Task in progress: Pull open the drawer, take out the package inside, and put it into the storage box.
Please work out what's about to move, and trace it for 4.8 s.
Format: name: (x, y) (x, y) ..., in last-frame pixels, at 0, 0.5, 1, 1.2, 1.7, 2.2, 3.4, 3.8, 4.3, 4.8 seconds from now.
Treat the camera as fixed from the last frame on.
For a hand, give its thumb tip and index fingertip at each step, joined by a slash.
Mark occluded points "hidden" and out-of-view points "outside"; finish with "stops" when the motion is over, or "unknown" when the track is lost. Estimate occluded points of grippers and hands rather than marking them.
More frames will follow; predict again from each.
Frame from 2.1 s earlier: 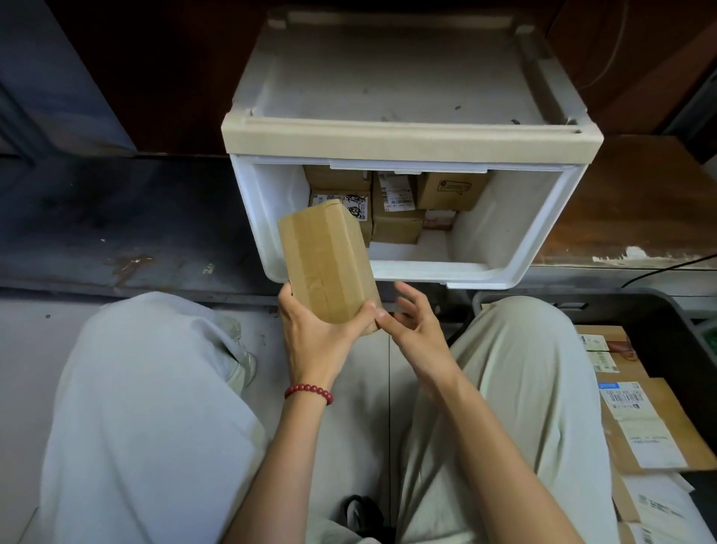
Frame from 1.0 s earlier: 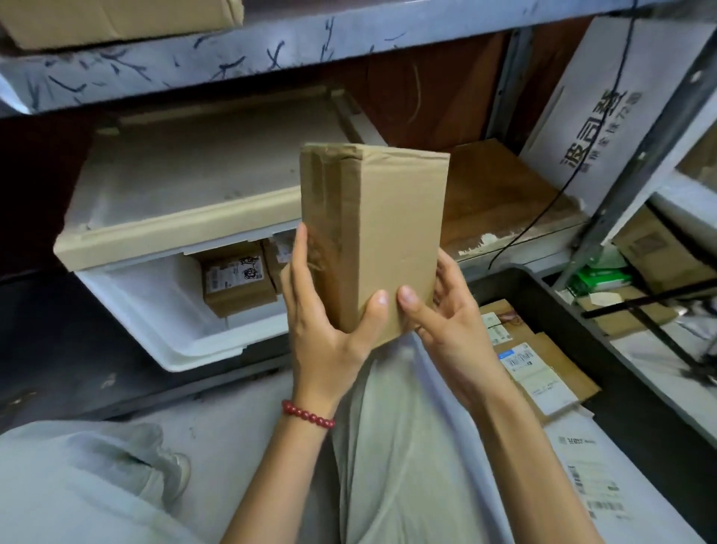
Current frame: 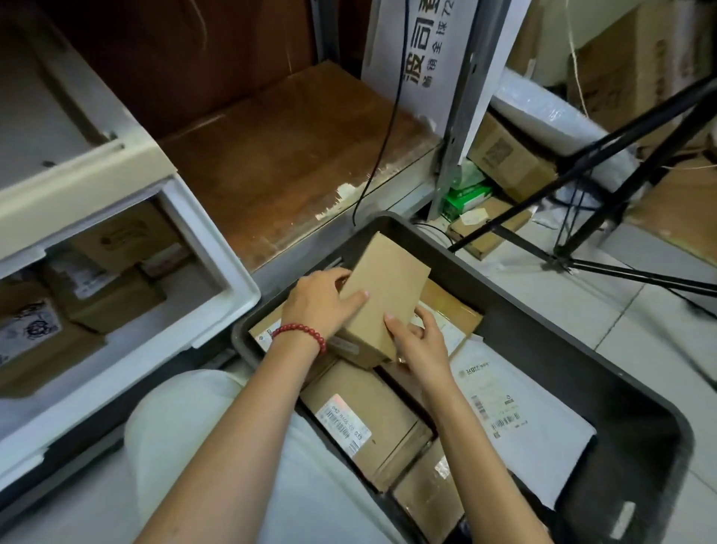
plain tall cardboard box: (381, 297) (377, 273) (371, 265) stops
cardboard box with scribbled label: (36, 342) (36, 342) (36, 342) (36, 342) (36, 342) (36, 342) (36, 342) (30, 351) (61, 374) (52, 362)
left hand: (369, 286)/(351, 265) (352, 299)/(350, 269) (318, 285)/(304, 264) (295, 270)/(285, 244) (10, 417)/outside outside (53, 386)/outside (53, 393)/(2, 381) (25, 390)/(1, 405) (28, 376)/outside
right hand: (386, 315)/(405, 301) (360, 314)/(395, 282) (347, 299)/(376, 268) (319, 279)/(349, 243) (39, 386)/(68, 314) (41, 411)/(53, 359) (62, 368)/(70, 338) (63, 359)/(67, 346) (68, 360)/(68, 352) (31, 339)/(56, 328)

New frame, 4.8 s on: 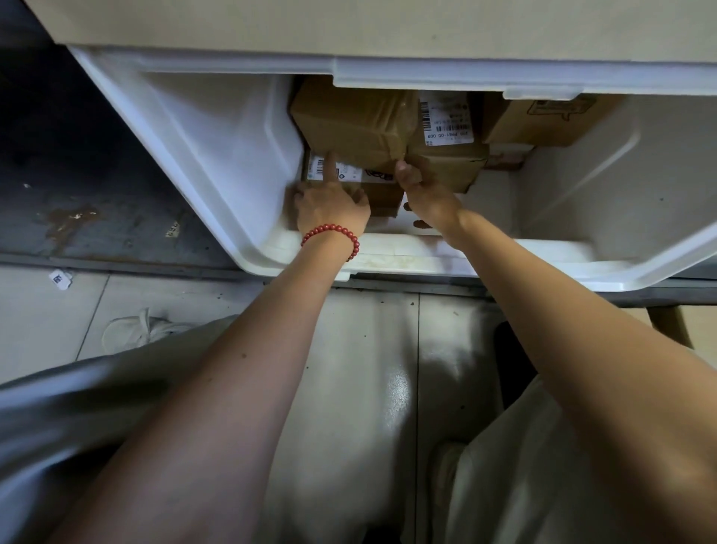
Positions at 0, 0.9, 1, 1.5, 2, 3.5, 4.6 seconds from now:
cardboard box with scribbled label: (358, 183) (358, 186) (355, 185) (359, 189) (364, 193) (427, 369) (379, 387)
left hand: (358, 188)/(326, 148) (341, 190)/(322, 161) (337, 192)/(318, 176) (346, 197)/(304, 145) (361, 198)/(291, 154) (388, 448)/(343, 384) (345, 470)/(285, 374)
right hand: (395, 158)/(398, 158) (396, 189)/(395, 183) (394, 188)/(395, 179) (407, 180)/(393, 168) (403, 185)/(399, 178) (487, 371)/(501, 331) (504, 448)/(489, 353)

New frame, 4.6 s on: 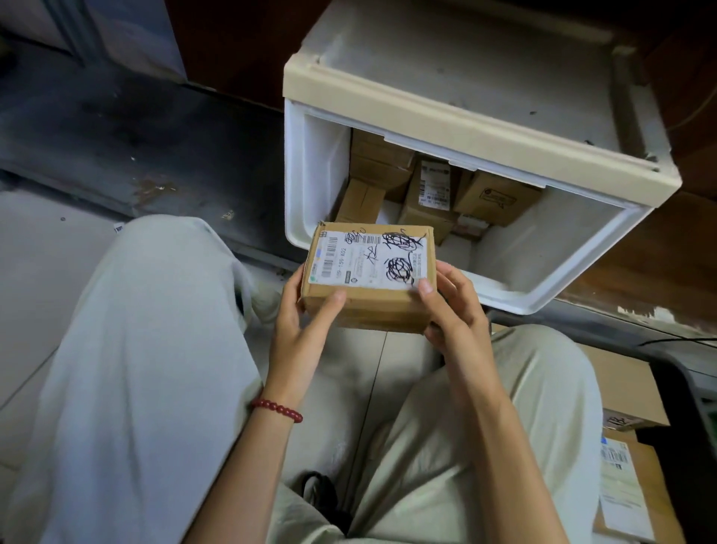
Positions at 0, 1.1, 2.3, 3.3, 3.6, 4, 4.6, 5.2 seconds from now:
cardboard box with scribbled label: (369, 273) (364, 295) outside (647, 478) (633, 465) stops
left hand: (346, 293)/(322, 260) (351, 318)/(312, 273) outside (615, 441)/(628, 427) (603, 442)/(607, 416) (608, 326)/(601, 293) (385, 241)/(374, 216) (374, 227)/(353, 189)
right hand: (420, 284)/(424, 265) (401, 306)/(410, 310) outside (627, 513)/(661, 526) (619, 510)/(658, 521) (644, 416)/(699, 418) (427, 270)/(454, 261) (393, 238)/(410, 230)

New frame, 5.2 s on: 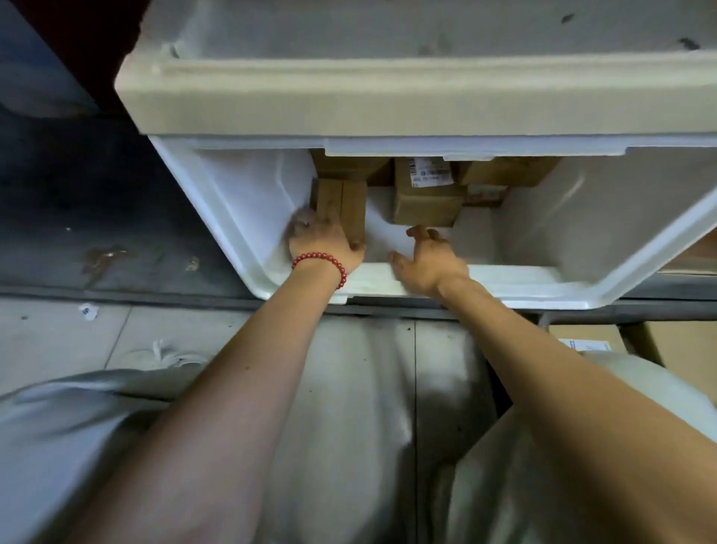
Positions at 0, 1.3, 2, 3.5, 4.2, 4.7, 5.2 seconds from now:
small narrow taped box with red-marked label: (339, 210) (419, 328) (329, 336) (512, 286) outside outside outside
left hand: (363, 241)/(323, 199) (393, 434)/(375, 333) (292, 422)/(262, 322) (476, 359)/(393, 249) outside outside outside
right hand: (391, 249)/(410, 227) (468, 366)/(475, 326) (374, 405)/(399, 365) (605, 335)/(677, 271) outside outside outside

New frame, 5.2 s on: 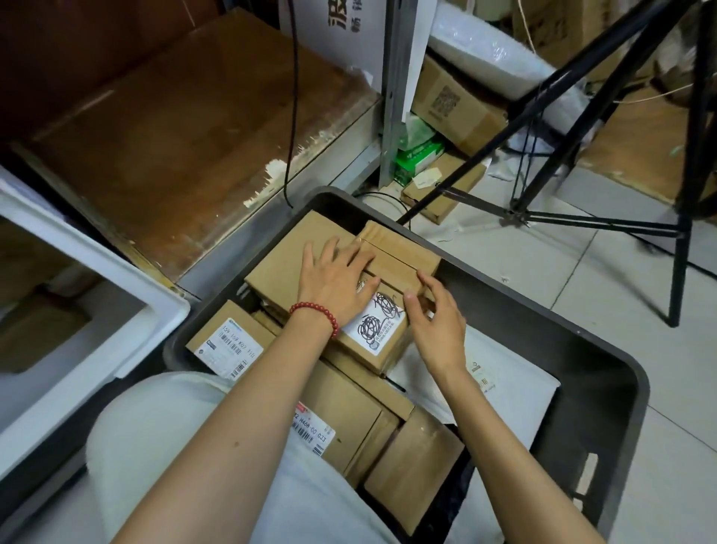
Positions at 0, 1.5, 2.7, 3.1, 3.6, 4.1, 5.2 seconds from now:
left hand: (381, 272)/(374, 243) outside outside outside outside outside outside
right hand: (409, 290)/(418, 268) outside outside outside outside/(4, 420) outside outside

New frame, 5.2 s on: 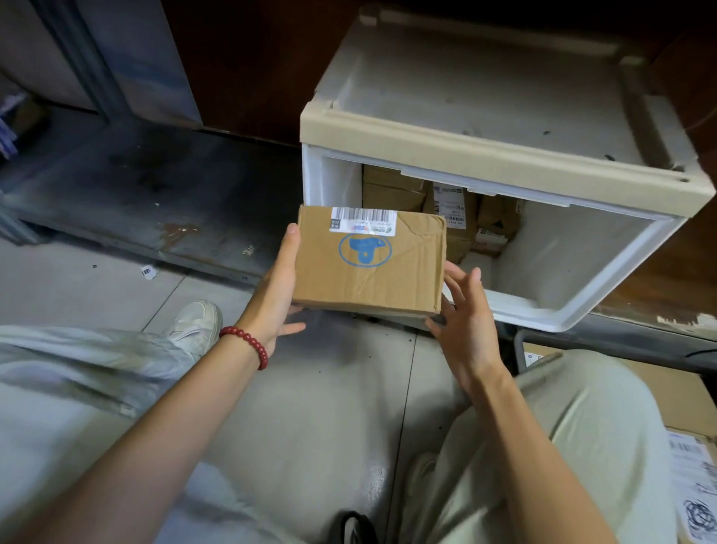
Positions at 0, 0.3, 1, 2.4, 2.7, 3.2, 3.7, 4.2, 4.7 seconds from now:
cardboard box with blue logo and white label: (370, 260) (361, 281) (376, 280) (467, 255) (714, 280) outside outside outside outside
left hand: (291, 222)/(310, 245) (279, 228)/(311, 255) (333, 274)/(307, 250) (430, 259)/(383, 218) (657, 274)/(583, 217) outside outside outside outside
right hand: (472, 267)/(429, 261) (465, 263)/(418, 257) (464, 263)/(447, 255) (529, 275)/(535, 271) outside outside outside outside outside

